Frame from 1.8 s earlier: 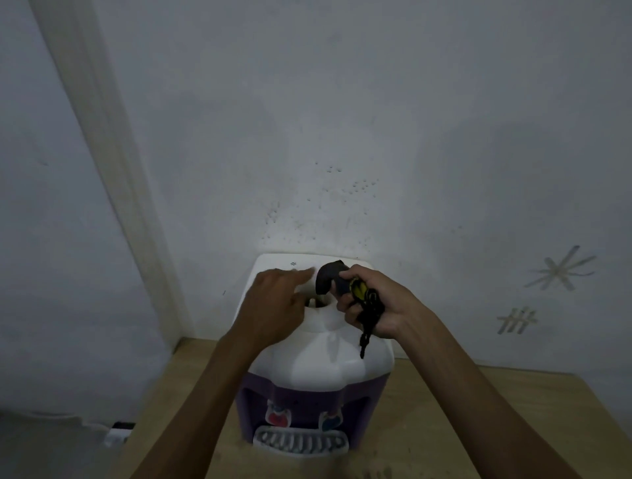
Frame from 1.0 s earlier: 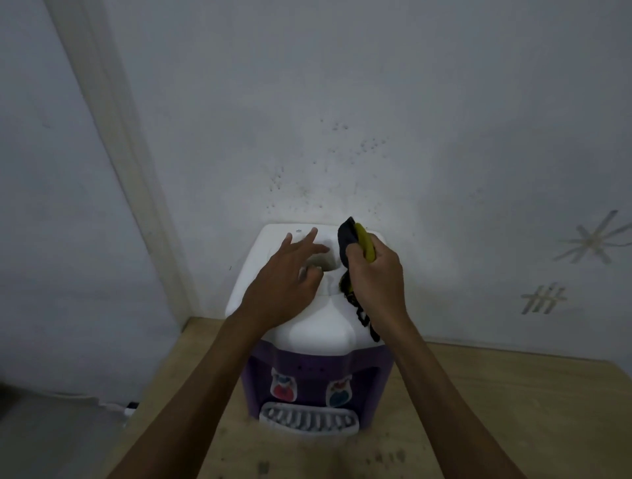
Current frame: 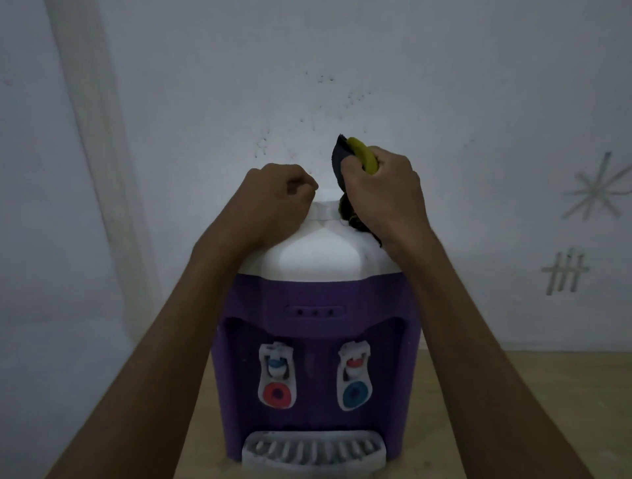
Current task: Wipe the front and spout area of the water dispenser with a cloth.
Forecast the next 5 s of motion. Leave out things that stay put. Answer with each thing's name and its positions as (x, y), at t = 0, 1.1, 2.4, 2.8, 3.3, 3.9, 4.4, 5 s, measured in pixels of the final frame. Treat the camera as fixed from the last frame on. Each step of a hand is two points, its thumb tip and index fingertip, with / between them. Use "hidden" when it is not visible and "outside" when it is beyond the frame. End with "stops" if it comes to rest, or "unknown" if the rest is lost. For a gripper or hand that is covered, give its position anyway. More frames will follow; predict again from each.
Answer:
black and yellow cloth: (353, 173) (357, 171) (427, 261) (424, 261) (401, 261) (349, 275) (344, 273) (318, 283)
left hand: (301, 180)/(316, 183) (300, 191)/(296, 211) (303, 261)/(291, 224) (310, 274)/(277, 239) (315, 302)/(280, 243) (312, 298)/(279, 244) (309, 299)/(279, 243) (303, 306)/(281, 245)
right hand: (353, 161)/(364, 183) (355, 160)/(366, 183) (424, 275)/(426, 226) (433, 277)/(432, 226) (414, 286)/(408, 230) (356, 315)/(365, 246) (358, 318)/(358, 253) (322, 329)/(304, 266)

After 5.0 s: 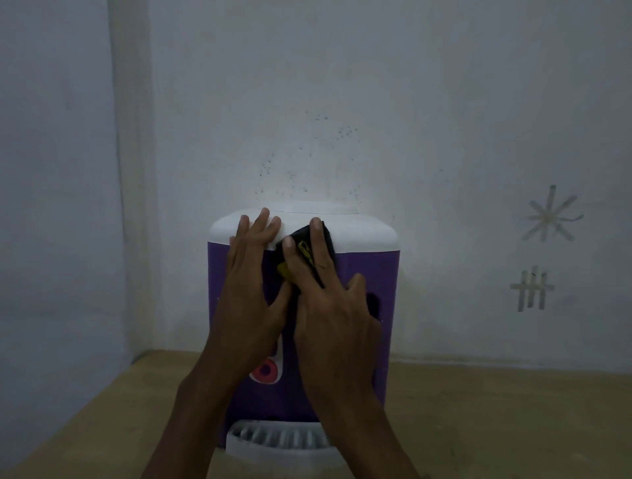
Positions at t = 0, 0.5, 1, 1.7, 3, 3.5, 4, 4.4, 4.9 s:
black and yellow cloth: (305, 254) (369, 249) (353, 258) (364, 267) (343, 282) (366, 283) (352, 296) (377, 299) (337, 252)
right hand: (307, 293)/(295, 238) (380, 282)/(379, 227) (361, 293)/(358, 241) (369, 300)/(373, 250) (349, 316)/(350, 267) (375, 312)/(373, 265) (368, 324)/(360, 278) (380, 332)/(379, 286) (350, 281)/(346, 233)

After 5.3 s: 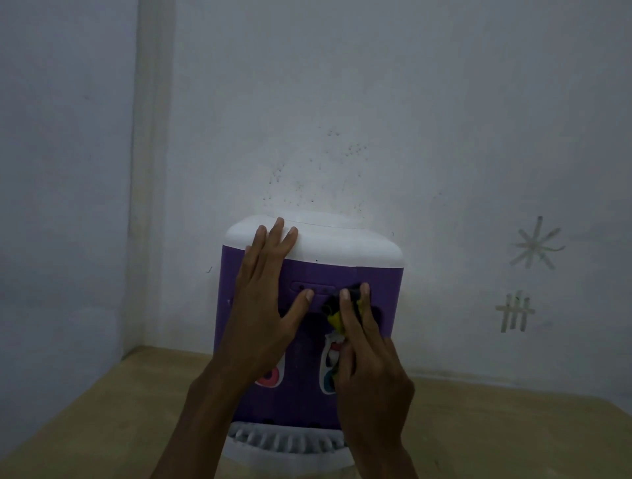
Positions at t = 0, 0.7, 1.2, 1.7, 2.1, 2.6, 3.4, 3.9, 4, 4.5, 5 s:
black and yellow cloth: (341, 312) (391, 303) (378, 265) (326, 261) (313, 265) (293, 264) (318, 303) (302, 270) (326, 265) (314, 290) (333, 280)
left hand: (310, 287)/(287, 230) (314, 287)/(290, 231) (312, 290)/(288, 230) (275, 299)/(268, 236) (246, 287)/(264, 234) (245, 280)/(263, 235) (247, 286)/(263, 236) (256, 290)/(265, 237) stops
right hand: (344, 339)/(355, 290) (389, 325)/(399, 282) (382, 289)/(391, 246) (337, 288)/(326, 247) (331, 292)/(309, 253) (306, 287)/(284, 255) (333, 322)/(309, 291) (320, 291)/(302, 255) (335, 290)/(328, 248) (325, 316)/(308, 275) (342, 302)/(333, 261)

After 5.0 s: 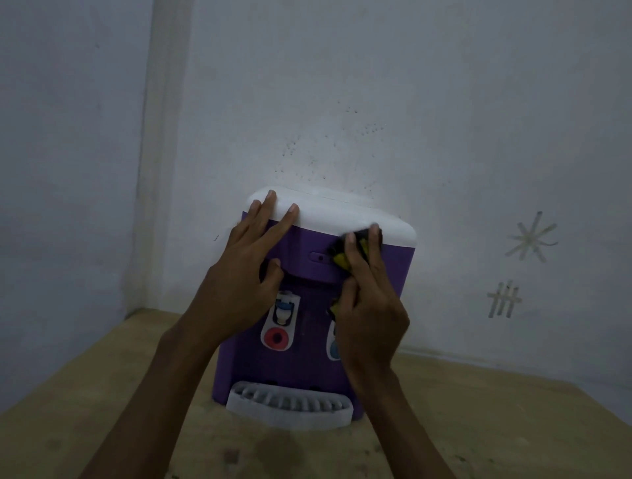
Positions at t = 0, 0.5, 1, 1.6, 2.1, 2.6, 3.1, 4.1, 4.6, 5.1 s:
black and yellow cloth: (353, 253) (349, 255) (310, 281) (322, 231) (225, 210) (286, 221) (297, 219) (262, 237) (289, 261) (270, 261)
left hand: (276, 259)/(291, 205) (285, 218)/(302, 199) (298, 233)/(296, 222) (341, 224)/(318, 205) (241, 210)/(224, 194) (296, 230)/(284, 209) (288, 243)/(290, 209) (261, 256)/(262, 225) (290, 289)/(292, 259) (265, 288)/(268, 255)
right hand: (359, 274)/(354, 235) (355, 255)/(382, 202) (348, 253)/(357, 206) (358, 217)/(327, 211) (412, 167)/(365, 186) (369, 198)/(349, 202) (371, 196)/(349, 200) (371, 201)/(350, 202) stops

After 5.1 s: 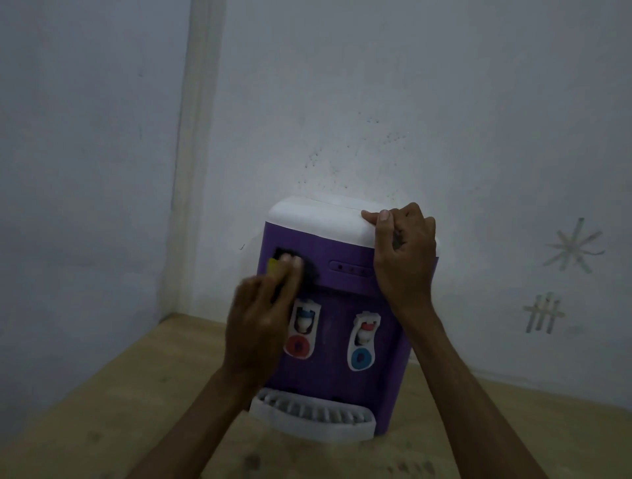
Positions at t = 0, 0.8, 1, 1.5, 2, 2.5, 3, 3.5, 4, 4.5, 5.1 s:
black and yellow cloth: (291, 270) (281, 246) (282, 240) (270, 245) (255, 263) (260, 253) (261, 257) (259, 282) (249, 326) (248, 332) (257, 344)
left hand: (286, 296)/(289, 264) (280, 265)/(280, 235) (274, 261)/(279, 227) (255, 257)/(263, 228) (249, 267)/(256, 236) (251, 251)/(261, 223) (255, 272)/(261, 239) (260, 298)/(263, 264) (245, 351)/(255, 317) (240, 355)/(250, 318) (250, 348)/(251, 322)

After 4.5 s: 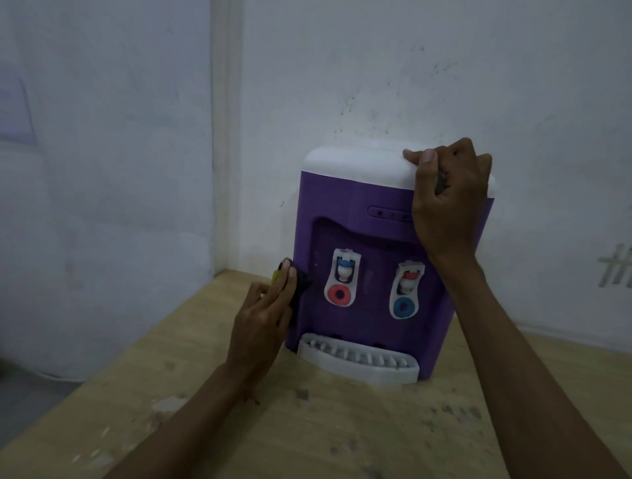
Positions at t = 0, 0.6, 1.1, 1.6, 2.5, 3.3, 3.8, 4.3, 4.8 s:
black and yellow cloth: (291, 282) (300, 293) (309, 307) (311, 370) (299, 236) (350, 216) (438, 216) (538, 224) (478, 215)
left hand: (285, 303)/(292, 269) (294, 296)/(293, 273) (297, 286)/(309, 290) (291, 339)/(303, 346) (297, 216)/(311, 213) (340, 193)/(339, 187) (433, 190)/(431, 171) (431, 254)/(413, 160) (416, 247)/(407, 168)
right hand: (436, 154)/(414, 155) (437, 153)/(415, 154) (436, 154)/(413, 155) (437, 153)/(415, 154) (435, 154)/(414, 155) (423, 208)/(392, 210) (446, 206)/(439, 189) (547, 222)/(562, 196) (478, 239)/(490, 202)

